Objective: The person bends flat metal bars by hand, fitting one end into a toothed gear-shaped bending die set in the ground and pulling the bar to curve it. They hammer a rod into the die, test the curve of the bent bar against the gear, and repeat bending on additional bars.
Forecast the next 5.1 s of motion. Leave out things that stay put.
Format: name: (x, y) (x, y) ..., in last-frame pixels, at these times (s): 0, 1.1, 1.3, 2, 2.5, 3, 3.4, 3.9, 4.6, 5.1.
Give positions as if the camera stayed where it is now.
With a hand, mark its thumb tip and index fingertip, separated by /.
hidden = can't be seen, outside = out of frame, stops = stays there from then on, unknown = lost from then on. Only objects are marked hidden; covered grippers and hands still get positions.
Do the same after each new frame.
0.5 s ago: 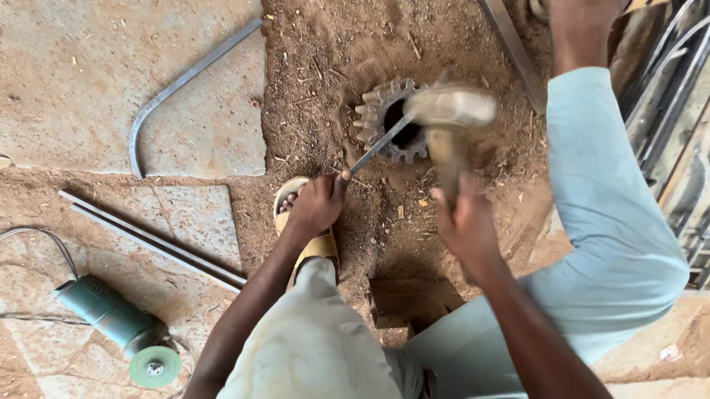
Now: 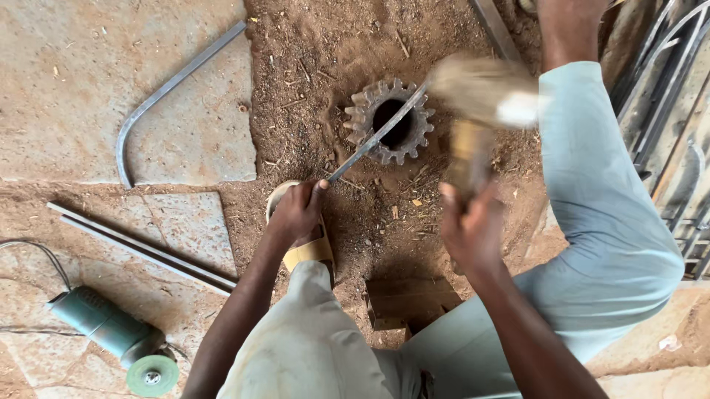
wooden-handled hammer: (472, 139) (602, 205) (438, 158) (462, 177) (444, 180) (500, 156) (573, 134) (462, 134) (460, 172) (434, 186)
curved flat metal bar: (380, 133) (391, 137) (386, 138) (400, 115) (420, 82) (382, 124) (375, 142) (373, 144) (367, 108) (344, 35)
left hand: (323, 183)/(322, 193) (334, 189)/(320, 198) (339, 188)/(327, 191) (372, 157)/(356, 157) (373, 145)/(362, 146) (337, 188)/(334, 220) (329, 200)/(329, 219) (329, 204)/(337, 220) (343, 188)/(340, 187) (355, 174)/(353, 153)
right hand: (449, 182)/(467, 172) (498, 208)/(511, 185) (443, 193)/(456, 171) (459, 204)/(466, 189) (435, 199)/(443, 188) (457, 185)/(468, 167) (521, 194)/(522, 166) (449, 165)/(459, 154) (457, 159)/(452, 150) (336, 107)/(342, 98)

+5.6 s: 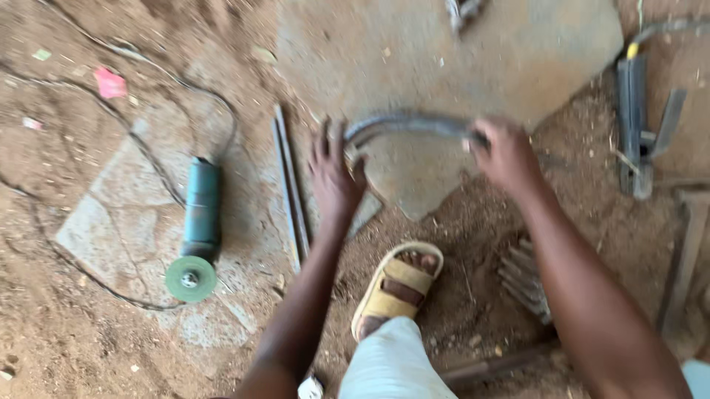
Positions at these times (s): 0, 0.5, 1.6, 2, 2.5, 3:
curved flat metal bar: (416, 121) (402, 116) (435, 123) (418, 121) stops
left hand: (363, 161)/(343, 126) (347, 131)/(344, 125) (378, 114)/(379, 113) (365, 114)/(370, 109) (359, 116)/(364, 110) (340, 130)/(344, 123)
right hand: (467, 143)/(475, 136) (433, 123)/(433, 112) (496, 129)/(497, 127) (495, 133)/(495, 126) stops

